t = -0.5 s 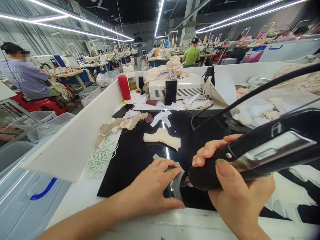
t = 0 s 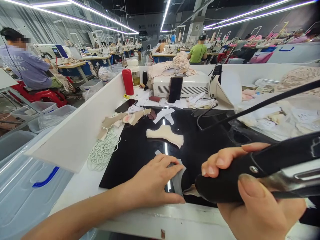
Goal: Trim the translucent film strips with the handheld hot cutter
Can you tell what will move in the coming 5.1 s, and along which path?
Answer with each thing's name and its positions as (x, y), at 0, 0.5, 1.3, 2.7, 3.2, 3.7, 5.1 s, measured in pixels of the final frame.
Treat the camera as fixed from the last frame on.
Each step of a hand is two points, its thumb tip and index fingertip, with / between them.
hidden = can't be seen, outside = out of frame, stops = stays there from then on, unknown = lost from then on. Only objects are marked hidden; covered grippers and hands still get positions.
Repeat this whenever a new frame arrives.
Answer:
black handheld hot cutter: (270, 171) (280, 171) (268, 148) (278, 151) (270, 158) (270, 164) outside
translucent curved film piece: (177, 179) (179, 176) (186, 181) (186, 175) (185, 174) (185, 174) (188, 177)
left hand: (185, 206)/(186, 170) (182, 195)/(184, 172) (178, 189)/(186, 182) (176, 194)/(187, 187) (175, 196)/(187, 187) (176, 201)/(188, 188) (183, 201)/(193, 184)
right hand: (234, 166)/(246, 150) (239, 163)/(256, 151) (224, 145)/(244, 136) (234, 149)/(255, 138) (225, 154)/(242, 143) (223, 160)/(238, 146) (244, 147)/(266, 141)

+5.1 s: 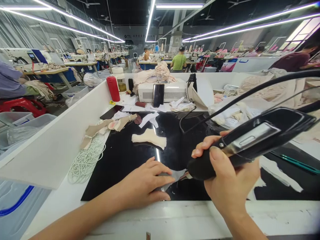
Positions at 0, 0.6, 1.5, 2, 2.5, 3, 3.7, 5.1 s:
black handheld hot cutter: (247, 142) (255, 140) (250, 134) (258, 125) stops
translucent curved film piece: (174, 177) (174, 175) (166, 178) (163, 178) (157, 162) (151, 135) (150, 136) hidden
left hand: (170, 202)/(178, 183) (167, 198)/(176, 184) (156, 170)/(160, 165) (156, 170)/(158, 173) (154, 158)/(153, 153) (148, 131)/(150, 124) (146, 135)/(150, 129) (223, 194)/(213, 187)
right hand: (207, 144)/(223, 137) (213, 141)/(229, 137) (216, 137)/(228, 134) (178, 164)/(171, 160) (164, 153)/(165, 159) (156, 133)/(155, 138) (157, 139)/(155, 141) (228, 191)/(221, 184)

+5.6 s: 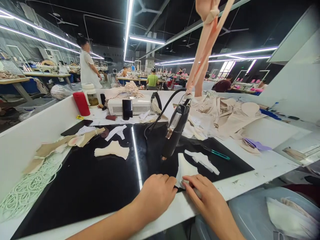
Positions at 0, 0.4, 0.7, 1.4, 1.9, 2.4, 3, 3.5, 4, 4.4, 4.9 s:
translucent curved film piece: (185, 169) (185, 169) (185, 169) (186, 169) (187, 174) (190, 166) (214, 142) (176, 191) (138, 194) (125, 191) (124, 190)
left hand: (174, 188)/(172, 189) (170, 186)/(171, 189) (171, 186)/(174, 186) (171, 188)/(174, 188) (170, 189)/(174, 188) (170, 188)/(173, 191) (171, 189)/(176, 191) (167, 164)/(170, 179) (141, 180)/(136, 181) (127, 179)/(124, 179) (123, 179)/(121, 179)
right hand: (186, 184)/(183, 180) (182, 184)/(178, 185) (184, 184)/(177, 185) (182, 182)/(177, 186) (187, 177)/(185, 179) (198, 144)/(200, 149) (223, 127)/(220, 131) (192, 173)/(184, 178) (157, 185)/(155, 180) (149, 187)/(144, 182) (145, 190)/(140, 185)

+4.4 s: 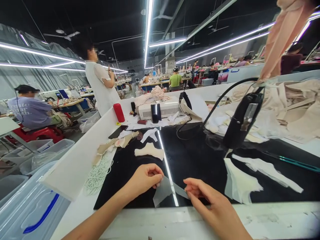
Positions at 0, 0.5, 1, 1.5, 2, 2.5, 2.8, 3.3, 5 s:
narrow translucent film strip: (267, 170) (267, 170) (267, 170) (267, 170) (267, 170) (267, 170) (241, 159) (258, 164) (161, 178)
left hand: (166, 179)/(162, 179) (161, 178)/(159, 178) (177, 186)/(169, 188) (165, 176)/(165, 181) (162, 175)/(168, 176) (161, 175)/(166, 173) (161, 175)/(166, 174) (161, 175)/(166, 174) (166, 171)/(160, 177)
right hand: (190, 191)/(184, 185) (186, 193)/(180, 187) (189, 184)/(181, 179) (179, 187)/(177, 193) (191, 188)/(186, 191) (246, 162)/(249, 159) (238, 161)/(241, 157) (256, 151)/(260, 149) (183, 184)/(184, 190)

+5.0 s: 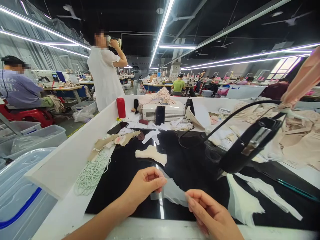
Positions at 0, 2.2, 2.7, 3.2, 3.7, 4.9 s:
translucent curved film piece: (161, 193) (170, 211) (174, 201) (171, 197) stops
narrow translucent film strip: (174, 190) (179, 189) (175, 183) (171, 180) stops
left hand: (171, 179)/(161, 184) (176, 191)/(171, 191) (172, 192)/(168, 193) (163, 188)/(163, 193) (164, 189)/(164, 195) (164, 190)/(163, 195)

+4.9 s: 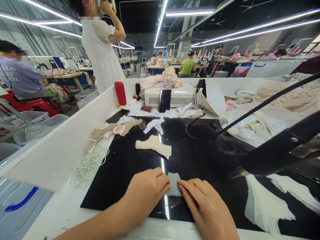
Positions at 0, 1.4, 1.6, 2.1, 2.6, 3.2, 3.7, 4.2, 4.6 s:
black handheld hot cutter: (285, 148) (285, 148) (285, 148) (285, 148) (285, 148) (285, 148) (285, 148) (274, 139) (269, 133)
translucent curved film piece: (174, 187) (177, 186) (177, 184) (177, 183) (177, 183) (177, 181) (186, 193) (188, 198) (188, 198)
narrow translucent film strip: (174, 180) (176, 177) (174, 176) (175, 175) (175, 174) (176, 174) (187, 190) (189, 195) (190, 195)
left hand: (167, 182)/(166, 187) (181, 195)/(179, 187) (184, 197)/(178, 192) (183, 199)/(179, 186) (183, 200)/(179, 185) (187, 203)/(179, 185) (188, 210)/(177, 190) (186, 212)/(181, 189) (189, 214)/(182, 189)
right hand: (183, 187)/(178, 186) (184, 189)/(180, 182) (184, 189)/(179, 181) stops

